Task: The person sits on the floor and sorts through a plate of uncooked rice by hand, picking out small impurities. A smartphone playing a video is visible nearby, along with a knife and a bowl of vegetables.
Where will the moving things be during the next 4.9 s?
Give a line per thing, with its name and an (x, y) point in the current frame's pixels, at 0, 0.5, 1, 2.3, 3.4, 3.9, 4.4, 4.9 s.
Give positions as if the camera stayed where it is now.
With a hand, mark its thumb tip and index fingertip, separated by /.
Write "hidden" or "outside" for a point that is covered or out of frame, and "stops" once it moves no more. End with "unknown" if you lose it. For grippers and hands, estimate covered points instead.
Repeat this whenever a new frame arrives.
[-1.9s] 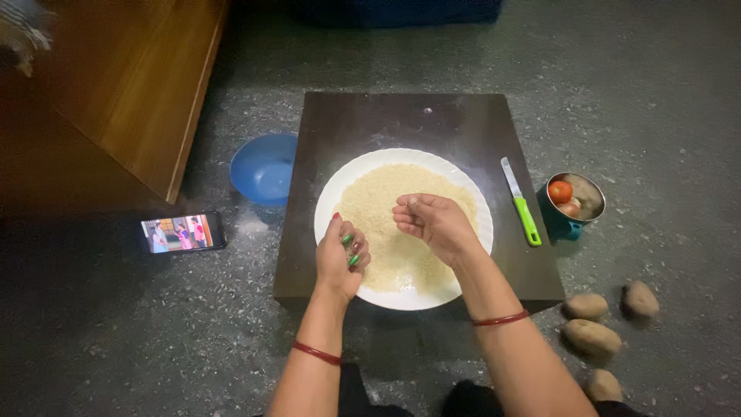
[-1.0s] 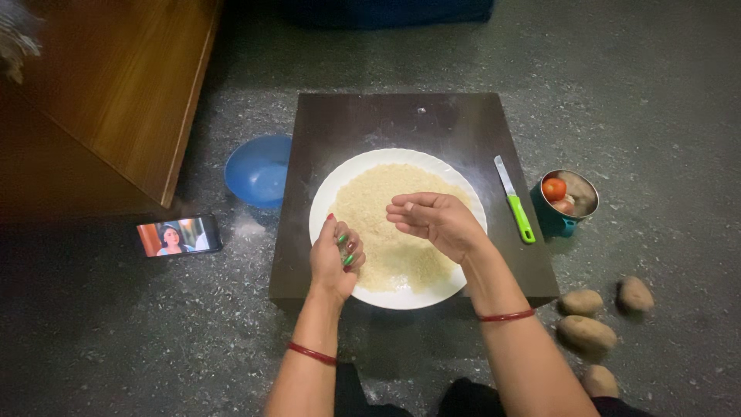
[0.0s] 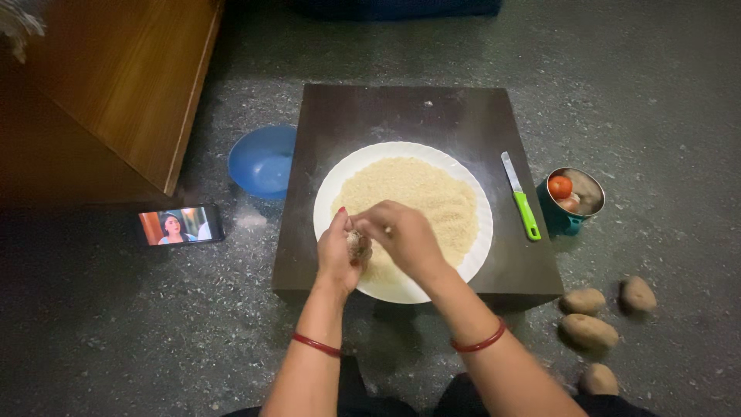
left hand: (340, 209)/(349, 226) (337, 208)/(340, 233) (334, 207)/(339, 233) (321, 209)/(331, 233) (305, 207)/(316, 227) (306, 206)/(316, 228) (307, 207)/(317, 230) (314, 206)/(323, 230)
right hand: (360, 226)/(356, 220) (451, 201)/(440, 185) (407, 231)/(390, 210) (387, 244)/(385, 240) (385, 279)/(356, 274) (448, 221)/(437, 192) (422, 225)/(418, 216) (406, 213)/(404, 205)

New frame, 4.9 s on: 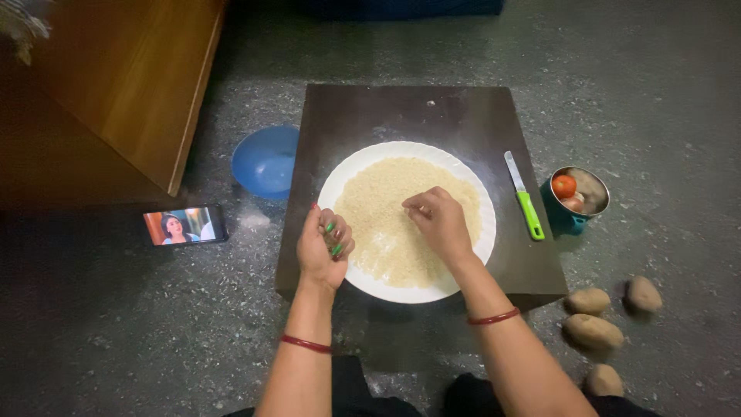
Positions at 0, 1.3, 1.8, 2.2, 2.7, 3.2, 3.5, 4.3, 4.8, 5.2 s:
left hand: (316, 205)/(324, 229) (326, 203)/(334, 231) (326, 202)/(334, 231) (329, 203)/(337, 231) (349, 213)/(362, 228) (340, 209)/(344, 234) (334, 207)/(340, 232) stops
right hand: (408, 212)/(406, 204) (417, 208)/(404, 198) (409, 206)/(402, 199) (407, 212)/(407, 198) (371, 228)/(359, 213) (423, 203)/(431, 177) (399, 235)/(378, 220) (412, 214)/(405, 205) (414, 198)/(412, 200) (420, 200)/(406, 202)

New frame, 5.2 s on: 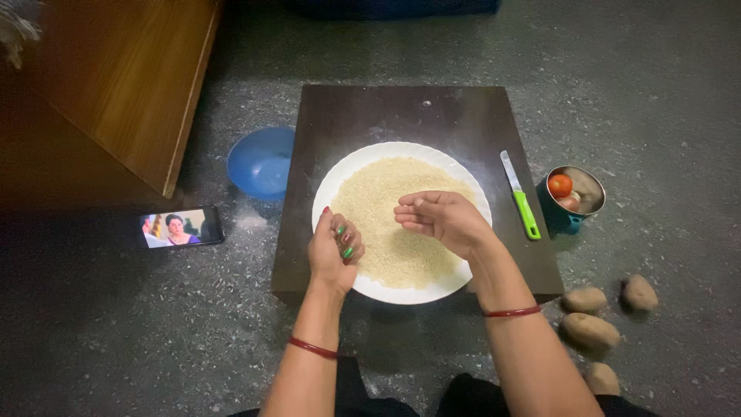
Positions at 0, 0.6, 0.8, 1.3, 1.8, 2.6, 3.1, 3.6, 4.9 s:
left hand: (327, 208)/(334, 234) (329, 209)/(335, 234) (335, 211)/(347, 231) (333, 209)/(337, 235) (316, 221)/(332, 233) (314, 213)/(332, 232) (312, 212)/(328, 235) (307, 215)/(322, 235) (313, 210)/(325, 234)
right hand: (418, 201)/(404, 204) (404, 211)/(402, 210) (399, 212)/(399, 204) (413, 219)/(409, 211) (414, 247)/(394, 239) (443, 237)/(440, 226) (419, 242)/(414, 216) (449, 232)/(436, 220) (429, 228)/(421, 216)

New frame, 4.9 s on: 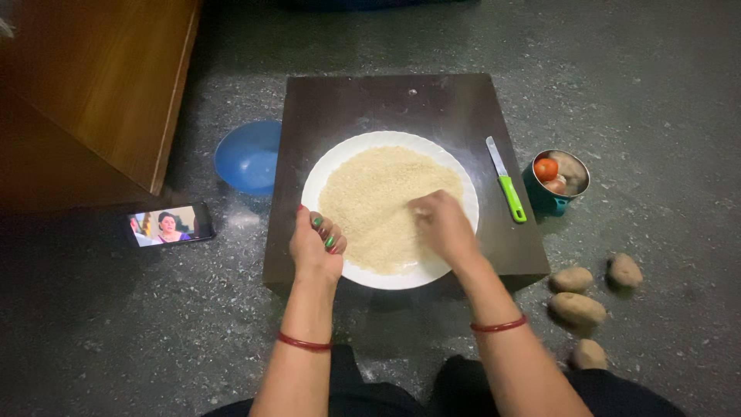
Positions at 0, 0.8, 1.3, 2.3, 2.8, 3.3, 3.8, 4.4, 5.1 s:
left hand: (301, 203)/(314, 227) (310, 202)/(322, 226) (312, 202)/(323, 227) stops
right hand: (417, 217)/(408, 205) (393, 229)/(389, 203) (434, 215)/(421, 208) (396, 213)/(393, 205) (400, 198)/(398, 198) (408, 209)/(389, 196) (398, 215)/(391, 200) (405, 199)/(397, 203) (399, 211)/(403, 200)

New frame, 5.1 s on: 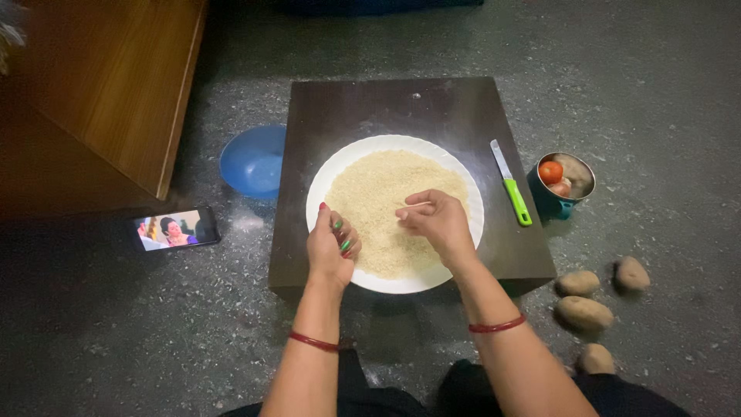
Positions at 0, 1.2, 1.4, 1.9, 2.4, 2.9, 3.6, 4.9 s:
right hand: (404, 214)/(408, 202) (462, 209)/(456, 194) (426, 221)/(420, 198) (437, 203)/(434, 190) (390, 229)/(386, 221) (409, 204)/(398, 209) (413, 217)/(395, 201) (412, 210)/(393, 196)

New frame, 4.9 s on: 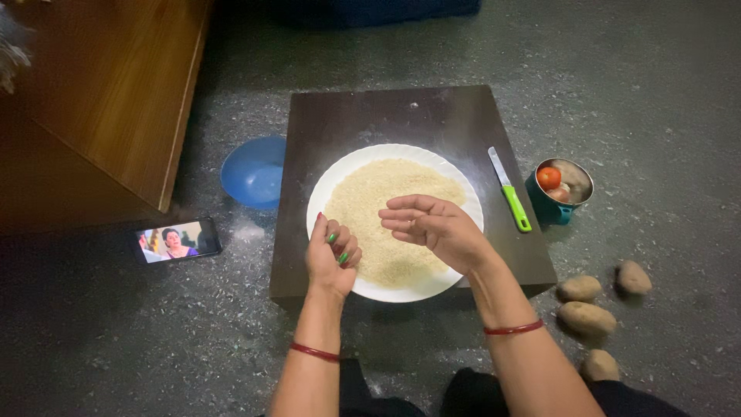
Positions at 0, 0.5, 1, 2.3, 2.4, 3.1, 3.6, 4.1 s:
right hand: (410, 218)/(391, 204) (410, 221)/(394, 205) (418, 227)/(398, 197) (400, 259)/(392, 254) (394, 261)/(387, 256) (398, 226)/(395, 231) (404, 228)/(388, 220) (401, 229)/(392, 219)

